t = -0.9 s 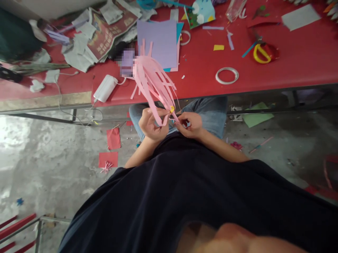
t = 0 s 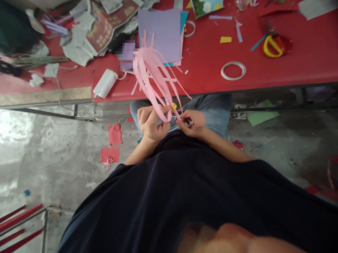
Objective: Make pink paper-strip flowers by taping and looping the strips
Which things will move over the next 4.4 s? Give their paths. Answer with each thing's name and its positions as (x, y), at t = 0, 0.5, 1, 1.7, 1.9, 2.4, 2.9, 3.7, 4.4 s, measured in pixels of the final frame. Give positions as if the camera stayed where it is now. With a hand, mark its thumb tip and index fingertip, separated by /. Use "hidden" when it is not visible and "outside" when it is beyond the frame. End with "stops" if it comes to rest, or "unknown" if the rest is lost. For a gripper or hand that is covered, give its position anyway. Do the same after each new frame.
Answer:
pink paper-strip flower: (156, 81) (155, 79) (155, 76) (156, 75) (156, 75) (153, 75) (151, 73) (149, 75) (155, 76)
right hand: (176, 122)/(179, 121) (175, 122)/(179, 121) (177, 121)/(179, 121) (177, 121)/(179, 122) (177, 121)/(178, 122) (171, 114)/(172, 105) (170, 110)/(168, 105) (169, 113)/(168, 102) (174, 112)/(173, 105)

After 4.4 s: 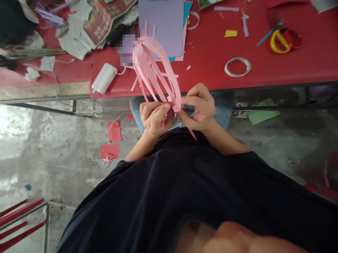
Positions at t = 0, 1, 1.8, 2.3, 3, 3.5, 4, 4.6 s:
pink paper-strip flower: (157, 70) (183, 72) (183, 72) (185, 71) (186, 71) (186, 71) (186, 72) (185, 76)
left hand: (168, 109)/(168, 106) (183, 92)/(181, 79) (191, 109)/(189, 82) (197, 112)/(191, 82) (196, 118)/(193, 82) (192, 117)/(191, 85) (189, 114)/(191, 85) (178, 87)/(175, 83)
right hand: (176, 110)/(175, 102) (193, 76)/(194, 82) (192, 81)/(194, 89) (192, 83)/(191, 89) (195, 79)/(191, 86) (194, 80)/(192, 88) (192, 79)/(192, 87) (188, 82)/(189, 91)

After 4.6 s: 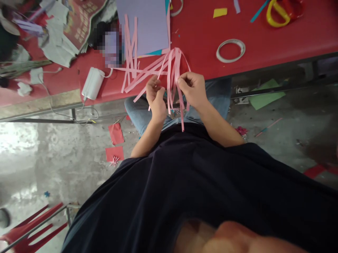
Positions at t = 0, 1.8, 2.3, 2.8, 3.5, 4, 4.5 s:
yellow and red handled scissors: (281, 7) hidden hidden hidden (176, 104) (171, 104) (170, 104)
left hand: (166, 82)/(163, 79) (176, 93)/(176, 96) (175, 92)/(174, 99) (172, 91)/(172, 97) stops

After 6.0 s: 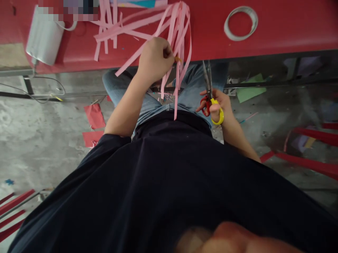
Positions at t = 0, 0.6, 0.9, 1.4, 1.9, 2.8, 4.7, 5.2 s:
pink paper-strip flower: (175, 35) (177, 34) (180, 34) (179, 27) (174, 14) (169, 11) (175, 4) outside
yellow and red handled scissors: (210, 98) (212, 95) (209, 91) (216, 75) (213, 55) (197, 27) outside hidden
left hand: (169, 58)/(171, 62) (175, 60)/(175, 63) (175, 60)/(175, 58) (172, 51)/(172, 56) (172, 28)/(166, 51) (160, 6)/(156, 44) (181, 11)/(177, 23) outside/(185, 16)
right hand: (212, 109)/(201, 94) (217, 102)/(201, 94) (214, 97)/(197, 91) (219, 76)/(202, 77) (196, 68)/(198, 57) (178, 39)/(190, 19) outside/(193, 8) unknown

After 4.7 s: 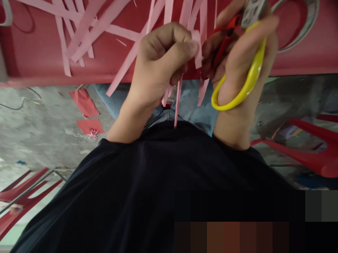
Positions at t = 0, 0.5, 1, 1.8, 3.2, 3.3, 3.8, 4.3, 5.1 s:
pink paper-strip flower: (187, 21) (198, 4) (197, 8) (197, 18) (198, 21) (198, 22) (194, 39) (197, 58) (198, 63)
yellow and red handled scissors: (247, 28) hidden hidden (209, 92) (217, 109) stops
left hand: (197, 33)/(187, 55) (218, 19)/(203, 50) (219, 30)/(206, 54) (212, 39)/(211, 63) (199, 13)/(196, 42) (194, 28)/(195, 43) (192, 54)/(196, 67) (189, 62)/(199, 71) (187, 56)/(189, 75)

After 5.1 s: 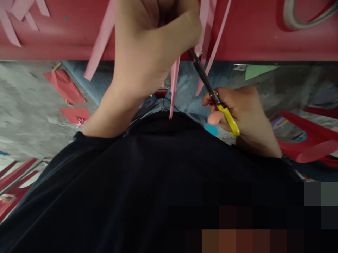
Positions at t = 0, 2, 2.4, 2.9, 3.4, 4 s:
pink paper-strip flower: (205, 32) hidden outside outside hidden hidden
yellow and red handled scissors: (218, 103) outside stops
left hand: (189, 20)/(191, 50) (197, 31)/(180, 50) (190, 56)/(187, 65) (176, 73)/(169, 77) (179, 76)/(168, 64) unknown
right hand: (208, 123)/(205, 109) outside/(314, 5) (198, 42)/(198, 63) (208, 20)/(209, 53) outside/(217, 12) unknown

